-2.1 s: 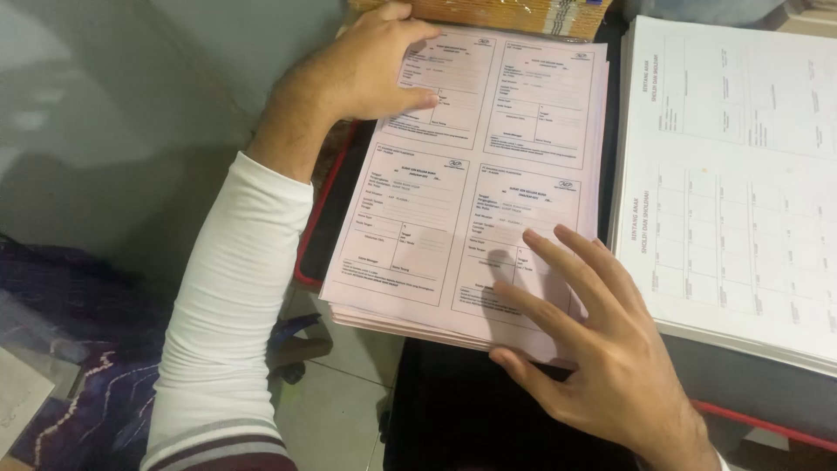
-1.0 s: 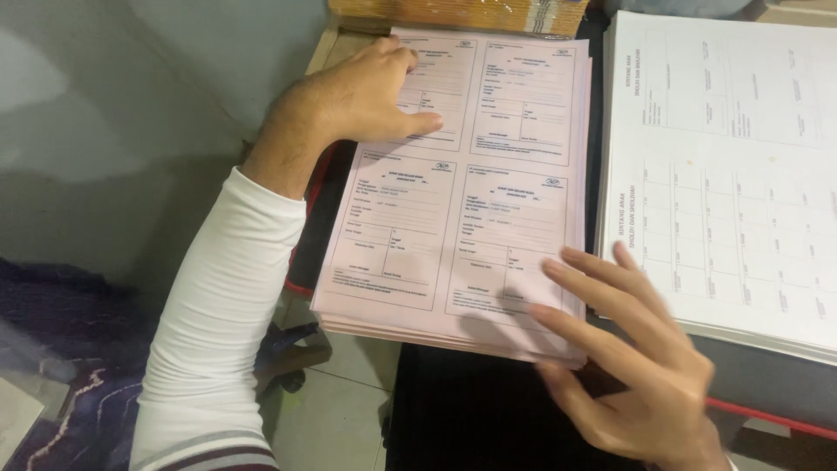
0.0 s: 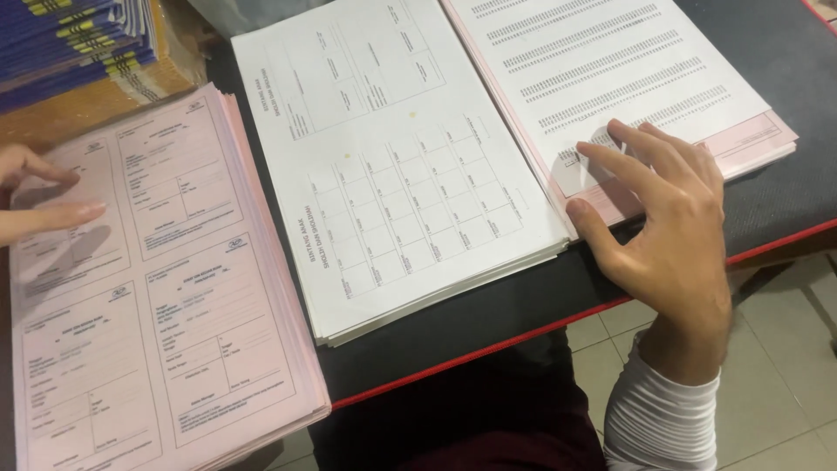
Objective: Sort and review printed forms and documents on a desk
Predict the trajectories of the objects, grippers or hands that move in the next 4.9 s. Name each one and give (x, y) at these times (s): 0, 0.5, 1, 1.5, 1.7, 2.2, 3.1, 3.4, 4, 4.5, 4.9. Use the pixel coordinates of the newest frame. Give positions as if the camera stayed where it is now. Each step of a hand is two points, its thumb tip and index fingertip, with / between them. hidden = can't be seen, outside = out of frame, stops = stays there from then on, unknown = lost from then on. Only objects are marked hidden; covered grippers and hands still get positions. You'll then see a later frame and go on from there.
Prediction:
white sheet with rows of numbers: (604, 59) (604, 59) (585, 62) (591, 54) (587, 55) (582, 57) (421, 118) (420, 116) (391, 132) stops
left hand: (97, 208)/(70, 175) (176, 156)/(145, 98) (326, 240)/(324, 187) (330, 228)/(325, 187) (330, 222)/(325, 187) (334, 214)/(326, 181) (316, 160)/(290, 92) (345, 179)/(299, 110) (336, 175)/(294, 103) (333, 168)/(288, 99) (332, 168)/(288, 97)
right hand: (574, 203)/(581, 153) (556, 202)/(576, 151) (567, 192)/(583, 143) (645, 194)/(613, 138) (655, 197)/(620, 153) (658, 161)/(647, 168) (422, 256)/(371, 228) (412, 268)/(372, 230) (594, 174)/(609, 120) (589, 174)/(601, 135) (598, 171)/(615, 130)

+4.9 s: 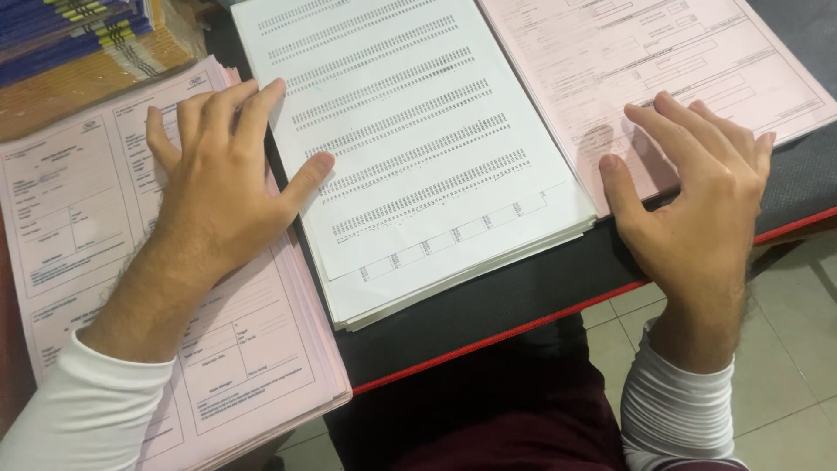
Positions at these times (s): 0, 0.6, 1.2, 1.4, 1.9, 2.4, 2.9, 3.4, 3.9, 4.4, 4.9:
pink form with faded sections: (641, 59) (639, 58) (655, 61) (654, 60) (635, 57) (617, 58) (611, 63) (468, 141) (85, 425) (22, 435) (41, 411)
left hand: (328, 162)/(280, 87) (327, 164)/(283, 91) (316, 163)/(275, 94) (315, 162)/(275, 94) (313, 160)/(274, 91) (311, 161)/(273, 93) (257, 159)/(230, 77) (124, 170)/(119, 151) outside outside outside
right hand: (607, 161)/(624, 117) (588, 170)/(617, 118) (679, 175)/(670, 107) (689, 184)/(676, 107) (671, 185)/(650, 144) (644, 161)/(641, 172) (663, 200)/(623, 163) (517, 267)/(455, 266) outside outside outside

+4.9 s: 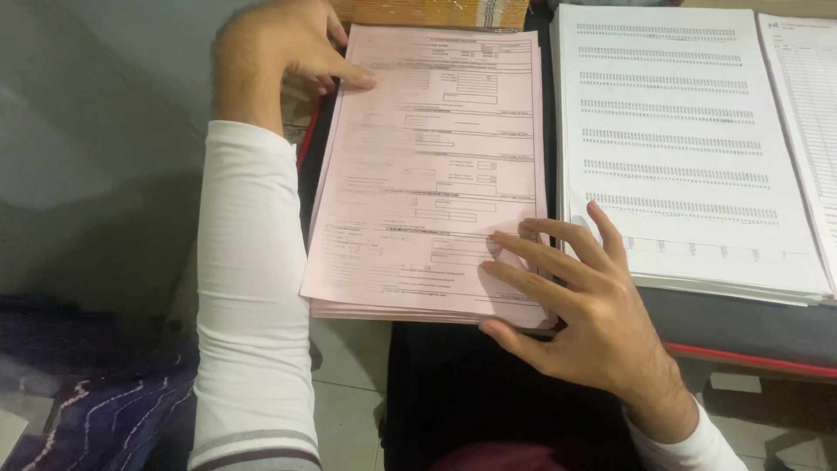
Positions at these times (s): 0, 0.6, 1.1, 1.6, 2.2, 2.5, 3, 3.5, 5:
pink form with faded sections: (432, 170) (432, 169) (426, 171) (449, 186) stops
white form with large grid table: (808, 131) (808, 131) (808, 131) (808, 131) (808, 131) (808, 131) outside outside (721, 135)
left hand: (371, 87)/(350, 58) (366, 84)/(354, 53) (364, 96)/(349, 56) (483, 161)/(459, 134) (480, 161)/(482, 108) (478, 129)/(480, 101) (492, 128)/(495, 92) (526, 149)/(542, 107) (555, 171)/(573, 117)
right hand: (480, 319)/(486, 271) (486, 318)/(485, 267) (472, 317)/(482, 277) (468, 320)/(485, 281) (688, 269)/(713, 233) (819, 266)/outside (828, 273)/outside outside (610, 268)/(638, 220)

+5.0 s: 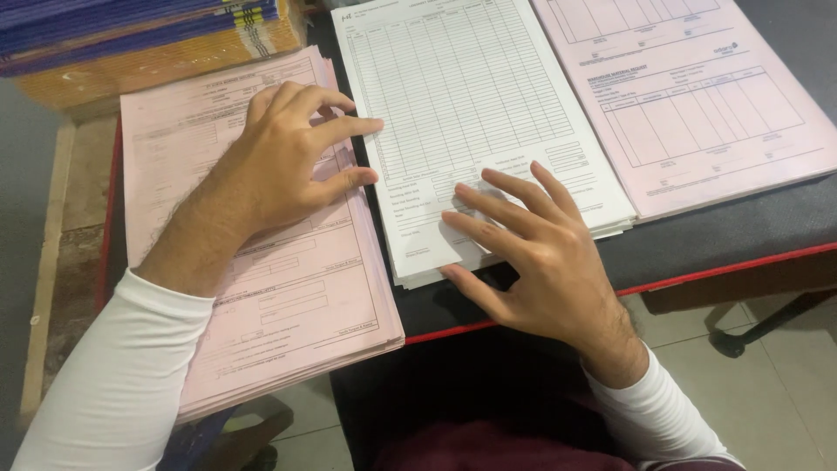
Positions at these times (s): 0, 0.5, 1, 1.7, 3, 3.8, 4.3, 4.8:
white form with large grid table: (473, 118) (470, 119) (462, 109) (484, 123) (483, 98) stops
pink material request form with two tables: (680, 72) (680, 72) (680, 72) (680, 72) (680, 72) (715, 37) (588, 78) (298, 164)
left hand: (375, 184)/(376, 125) (380, 185)/(375, 126) (395, 194)/(381, 130) (399, 195)/(385, 127) (393, 180)/(381, 123) (384, 173)/(378, 122) (283, 58)/(282, 45) outside
right hand: (443, 267)/(444, 216) (435, 278)/(433, 203) (457, 243)/(432, 171) (416, 120)/(407, 28) (653, 164)/(674, 104) (757, 156)/(746, 92) (665, 144)/(648, 144) (348, 294)/(326, 284)

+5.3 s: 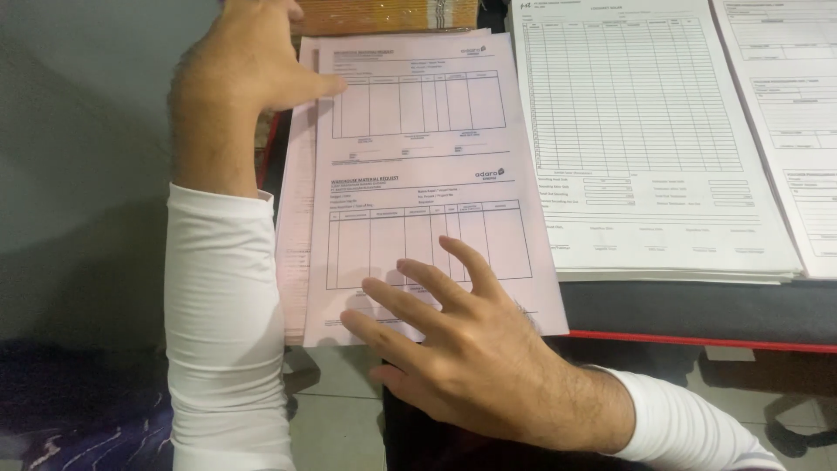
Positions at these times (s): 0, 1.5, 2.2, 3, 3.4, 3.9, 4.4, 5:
pink material request form with two tables: (425, 183) (389, 181) (394, 180) (435, 225) stops
white voucher form with three boxes: (791, 124) (791, 124) (791, 124) (791, 124) outside outside (768, 121) (643, 130)
left hand: (349, 91)/(315, 30) (317, 97)/(303, 61) (370, 145)/(363, 74) (328, 147)/(327, 86) unknown
right hand: (374, 356)/(353, 313) (384, 364)/(362, 268) (409, 371)/(360, 260) (779, 278)/(812, 214) (787, 256)/(820, 203) outside (696, 238)/(677, 235) (620, 253)/(600, 236)

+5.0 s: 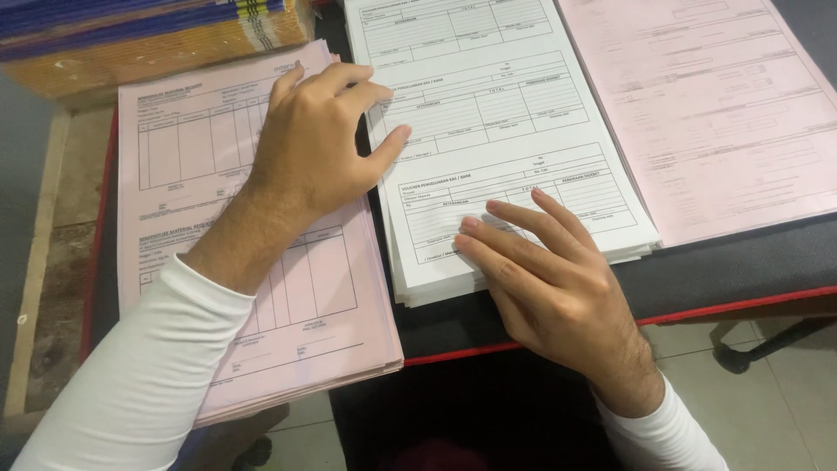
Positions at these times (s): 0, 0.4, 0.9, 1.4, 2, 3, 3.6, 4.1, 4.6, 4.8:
second pink form with faded sections: (706, 98) (706, 98) (706, 98) (706, 98) (763, 73) (729, 73) (599, 114) (281, 232) (161, 249) (125, 258)
left hand: (405, 133)/(388, 97) (400, 133)/(387, 105) (397, 137)/(373, 123) (394, 138)/(365, 126) (391, 138)/(365, 121) (391, 136)/(367, 117) (523, 239)/(555, 218) (249, 346)/(262, 354) (70, 423)/(95, 358) (127, 419)/(88, 357)
right hand: (487, 256)/(459, 244) (466, 278)/(456, 243) (583, 237)/(586, 206) (668, 205)/(686, 156) (707, 193)/(732, 144) (751, 190)/(752, 200) (573, 253)/(582, 271) (429, 323)/(413, 333) (309, 343)/(266, 338) (300, 345)/(253, 346)

